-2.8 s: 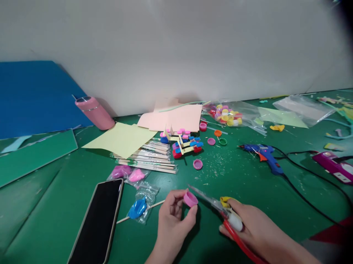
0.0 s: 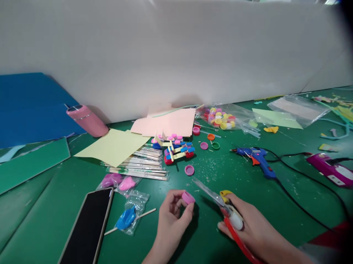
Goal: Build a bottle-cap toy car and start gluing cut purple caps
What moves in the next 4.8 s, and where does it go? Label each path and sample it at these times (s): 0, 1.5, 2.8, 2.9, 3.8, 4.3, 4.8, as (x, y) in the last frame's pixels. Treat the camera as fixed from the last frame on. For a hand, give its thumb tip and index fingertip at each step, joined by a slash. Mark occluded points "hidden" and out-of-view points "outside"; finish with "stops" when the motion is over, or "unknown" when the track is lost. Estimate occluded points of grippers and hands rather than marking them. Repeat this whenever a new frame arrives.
scissors with red and yellow handles: (226, 210) (210, 196) (221, 213) (219, 212) (226, 207) (221, 216) (221, 215)
purple bottle cap: (188, 198) (196, 203) (183, 196) (184, 197) stops
left hand: (192, 202)/(189, 198) (200, 208)/(197, 206) (190, 201)/(183, 196) (190, 203)/(184, 198) (190, 205)/(186, 199) (187, 205)/(184, 198) (190, 202)/(184, 198)
right hand: (219, 223)/(223, 213) (198, 212)/(199, 199) (225, 234)/(226, 215) (221, 233)/(223, 214) (224, 221)/(228, 211) (220, 235)/(225, 218) (218, 227)/(224, 217)

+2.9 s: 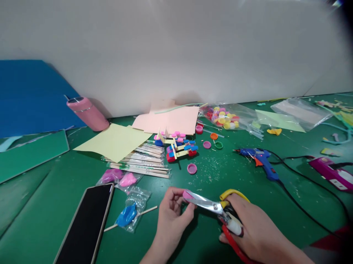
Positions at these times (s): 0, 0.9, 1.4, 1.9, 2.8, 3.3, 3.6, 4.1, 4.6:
scissors with red and yellow handles: (222, 212) (230, 207) (224, 216) (224, 215) (223, 214) (224, 215) (222, 216) (223, 215) (227, 213)
right hand: (224, 233)/(227, 214) (228, 221)/(232, 211) (223, 235)/(228, 218) (221, 227)/(226, 217) (222, 232)/(227, 218) (223, 231)/(226, 219) (221, 234)/(225, 218) (221, 234)/(227, 219) (226, 231)/(229, 218)

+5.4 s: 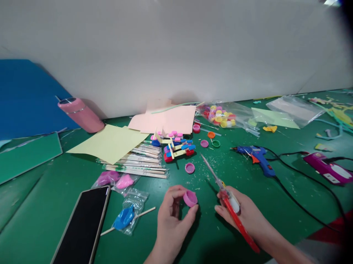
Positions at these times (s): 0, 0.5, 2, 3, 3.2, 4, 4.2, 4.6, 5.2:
scissors with red and yellow handles: (224, 192) (211, 189) (219, 214) (221, 213) (221, 214) (206, 193) (210, 189) (217, 195) (220, 211)
purple bottle cap: (190, 198) (195, 198) (185, 196) (186, 196) (186, 197) (192, 201) (193, 198) (185, 193) (184, 194)
left hand: (193, 205)/(188, 196) (197, 208)/(192, 191) (187, 204)/(184, 192) (188, 205)/(185, 192) (187, 206)/(185, 193) (193, 206)/(192, 197) (197, 208)/(193, 195) (188, 195)/(186, 192) (189, 199)/(184, 193)
right hand: (214, 206)/(219, 203) (194, 202)/(200, 192) (218, 232)/(224, 221) (221, 233)/(226, 217) (220, 236)/(226, 222) (192, 206)/(198, 198) (192, 202)/(199, 193) (207, 209)/(211, 199) (219, 229)/(221, 209)

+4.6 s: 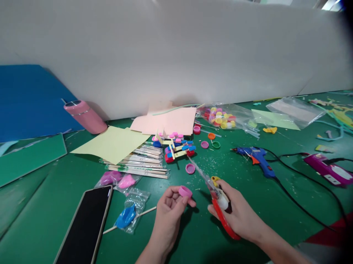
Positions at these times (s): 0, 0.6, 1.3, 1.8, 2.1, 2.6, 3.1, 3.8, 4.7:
scissors with red and yellow handles: (216, 194) (219, 210) (221, 214) (222, 211) (221, 212) (220, 212) (223, 208) (221, 213) (225, 209)
left hand: (188, 194)/(187, 192) (189, 198)/(185, 193) (191, 199)/(185, 194) (192, 199)/(185, 194) (192, 200)/(186, 193) (192, 200)/(186, 194) (195, 202)/(189, 195) (191, 205)/(187, 195) (192, 202)/(187, 194)
right hand: (206, 208)/(211, 199) (218, 229)/(220, 209) (220, 234)/(227, 226) (223, 231)/(226, 215) (222, 233)/(225, 214) (218, 231)/(225, 217) (219, 223)/(226, 216) (220, 232)/(226, 216) (221, 224)/(228, 216)

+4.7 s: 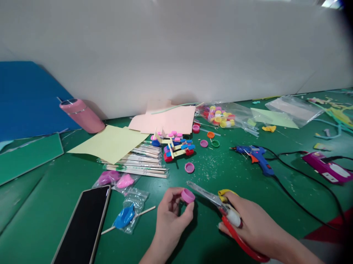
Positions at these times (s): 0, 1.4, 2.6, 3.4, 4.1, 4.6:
scissors with red and yellow handles: (224, 208) (226, 209) (219, 191) (219, 209) (221, 205) (220, 212)
purple bottle cap: (188, 196) (187, 197) (197, 198) (180, 193) (185, 196) (184, 197)
left hand: (192, 202)/(187, 194) (187, 204)/(185, 196) (197, 206)/(196, 194) (184, 198)/(179, 190) (188, 201)/(185, 194) (187, 201)/(183, 193)
right hand: (221, 223)/(228, 215) (221, 224)/(227, 216) (199, 200)/(204, 192) (220, 229)/(221, 209) (216, 219)/(222, 215) (220, 229)/(221, 211)

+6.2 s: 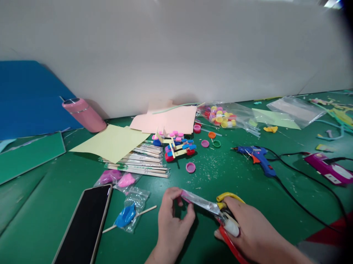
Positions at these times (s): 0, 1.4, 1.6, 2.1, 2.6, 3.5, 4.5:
scissors with red and yellow handles: (221, 213) (227, 198) (234, 187) (231, 192) (237, 196) (228, 202) (229, 204)
purple bottle cap: (186, 196) (186, 197) (183, 194) (183, 191) (206, 225) (196, 221) (196, 221)
left hand: (188, 204)/(184, 194) (189, 201)/(185, 194) (187, 197)/(181, 189) (184, 192)/(180, 186) (203, 234)/(210, 221) (207, 188)/(206, 199) (185, 174)/(185, 181)
right hand: (220, 231)/(224, 216) (223, 209)/(230, 203) (231, 197)/(233, 188) (237, 201)/(236, 188) (237, 206)/(238, 192) (234, 213)/(233, 192) (241, 216)/(237, 195)

